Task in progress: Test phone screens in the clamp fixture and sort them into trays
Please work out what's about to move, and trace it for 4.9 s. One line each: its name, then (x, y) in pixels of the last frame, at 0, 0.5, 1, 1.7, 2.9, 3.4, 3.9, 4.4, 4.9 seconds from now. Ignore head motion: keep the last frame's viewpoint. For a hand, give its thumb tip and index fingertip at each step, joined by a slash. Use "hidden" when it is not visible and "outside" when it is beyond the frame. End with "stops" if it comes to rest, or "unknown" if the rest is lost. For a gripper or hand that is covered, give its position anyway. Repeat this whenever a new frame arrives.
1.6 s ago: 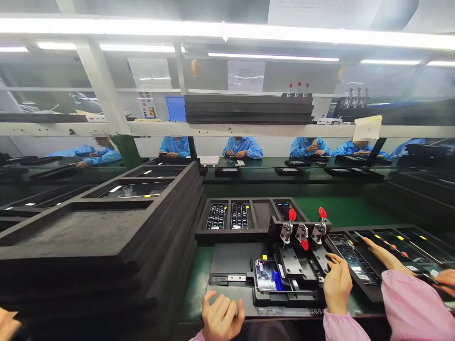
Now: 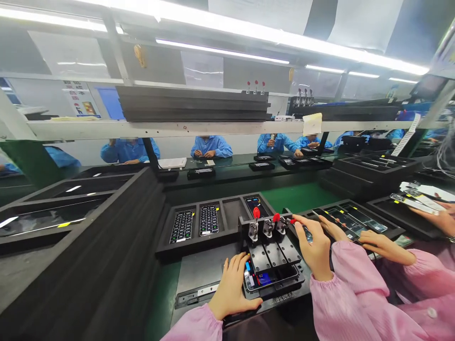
smartphone with yellow tab: (270, 276) (269, 274) (269, 274) (269, 274) (269, 274) (269, 274) (232, 281) (206, 289) (208, 285)
black sliding phone holder: (274, 289) (272, 289) (272, 289) (272, 289) (272, 289) (272, 289) (234, 301) (213, 295) (213, 295)
red-handled clamp lever: (293, 222) (284, 234) (284, 234) (284, 234) (284, 233) (284, 232) (293, 219) stops
left hand: (258, 304)/(252, 258) (254, 303)/(250, 267) (253, 309)/(245, 260) (251, 302)/(247, 257) (254, 301)/(247, 256) (255, 302)/(247, 258) (209, 309)/(206, 264) (159, 289)/(161, 277) (199, 289)/(191, 261)
right hand: (300, 229)/(296, 221) (307, 264)/(304, 252) (308, 295)/(314, 290) (306, 288)/(312, 284) (279, 231)/(283, 229) (281, 231)/(284, 228) (279, 275)/(278, 268) (229, 281)/(224, 274) (239, 280)/(223, 262)

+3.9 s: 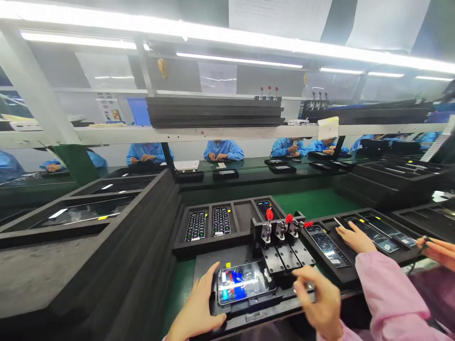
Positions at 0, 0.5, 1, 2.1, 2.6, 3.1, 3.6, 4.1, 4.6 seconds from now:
smartphone with yellow tab: (245, 282) (220, 288) (221, 284) (222, 221) (245, 211) (247, 217) stops
smartphone with yellow tab: (266, 208) (266, 208) (266, 208) (266, 208) (266, 208) (266, 209) (258, 167) (218, 284) (230, 289)
black sliding phone holder: (247, 303) (225, 295) stops
left hand: (223, 308)/(220, 263) (177, 283)/(178, 272) (213, 287)/(206, 259) (214, 231)/(225, 202) (239, 209)/(252, 201) (243, 203)/(257, 202) (193, 195)/(180, 177) (183, 269)/(191, 263) (214, 271)/(217, 272)
right hand: (294, 280)/(293, 272) (243, 282)/(237, 275) (251, 282)/(235, 264) (313, 169)/(308, 163) (265, 204)/(263, 202) (266, 205)/(266, 202) (265, 170)/(260, 162) (219, 275)/(210, 267) (224, 267)/(221, 250)

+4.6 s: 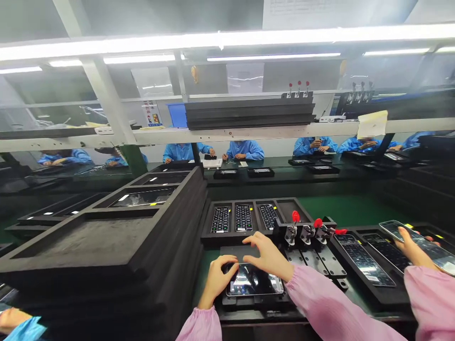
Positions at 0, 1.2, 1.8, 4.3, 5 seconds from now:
smartphone with yellow tab: (254, 280) (271, 277) (271, 277) (275, 277) (275, 277)
black sliding phone holder: (253, 300) (273, 299) stops
red-handled clamp lever: (296, 217) (297, 217) (300, 224) (293, 246) (293, 244)
left hand: (238, 262)/(240, 263) (254, 270)/(255, 275) (249, 267)/(249, 272) (248, 261)/(250, 254) (248, 259)/(249, 253)
right hand: (248, 259)/(245, 244) (293, 224)/(292, 210) (302, 231)/(299, 217) (318, 291)/(313, 287) (290, 246)/(299, 255)

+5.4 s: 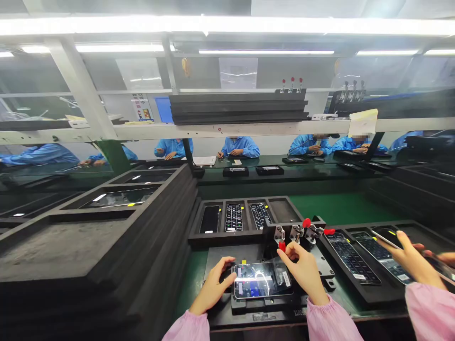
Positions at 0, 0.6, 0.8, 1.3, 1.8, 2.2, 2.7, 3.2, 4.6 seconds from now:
smartphone with yellow tab: (262, 279) (262, 279) (262, 279) (261, 280) (274, 280) (270, 279) stops
black sliding phone holder: (263, 302) (263, 302) (263, 302) (263, 302) (279, 301) stops
red-handled clamp lever: (282, 246) (282, 246) (282, 246) (285, 217) stops
red-handled clamp lever: (306, 223) (306, 223) (306, 223) (306, 223) (308, 222) (302, 249) (298, 244) stops
red-handled clamp lever: (329, 231) (329, 231) (329, 231) (324, 225) stops
left hand: (235, 274)/(236, 260) (227, 284)/(228, 270) (227, 282)/(228, 276) (227, 282)/(227, 284) (245, 282)/(245, 280) (254, 282)/(258, 266) (258, 309)/(252, 257) (251, 306)/(251, 257) (252, 305)/(252, 256)
right hand: (280, 250)/(288, 258) (281, 249)/(289, 257) (281, 249)/(290, 255) (322, 226)/(328, 222) (306, 221)/(304, 214) (301, 257)/(300, 254) (301, 249)/(302, 251) (300, 247)/(300, 253) (297, 248)/(301, 254)

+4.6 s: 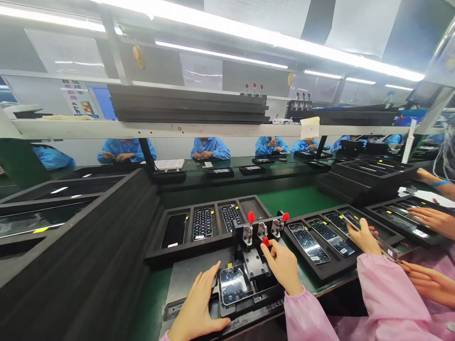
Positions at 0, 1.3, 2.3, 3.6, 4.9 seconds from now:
smartphone with yellow tab: (239, 284) (260, 277) (261, 281) (261, 281) (191, 302)
black sliding phone holder: (246, 304) (265, 294) (265, 298) (265, 298) (189, 332)
red-handled clamp lever: (266, 242) (272, 224) stops
red-handled clamp lever: (286, 217) (286, 217) (279, 240) (279, 238) (289, 224)
left hand: (222, 318)/(221, 265) (246, 314)/(240, 263) (247, 314)/(240, 262) (246, 314)/(239, 262) (158, 320)/(145, 292)
right hand: (264, 246)/(268, 251) (286, 246)/(286, 236) (277, 240)/(277, 248) (276, 240)/(276, 247) (220, 290)/(218, 289)

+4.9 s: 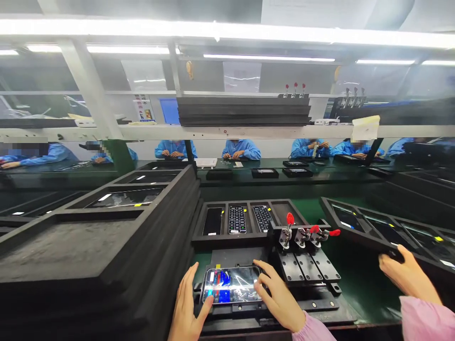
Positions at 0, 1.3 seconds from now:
left hand: (208, 291)/(197, 265) (193, 303)/(186, 279)
right hand: (258, 282)/(254, 280) (250, 273)/(243, 247)

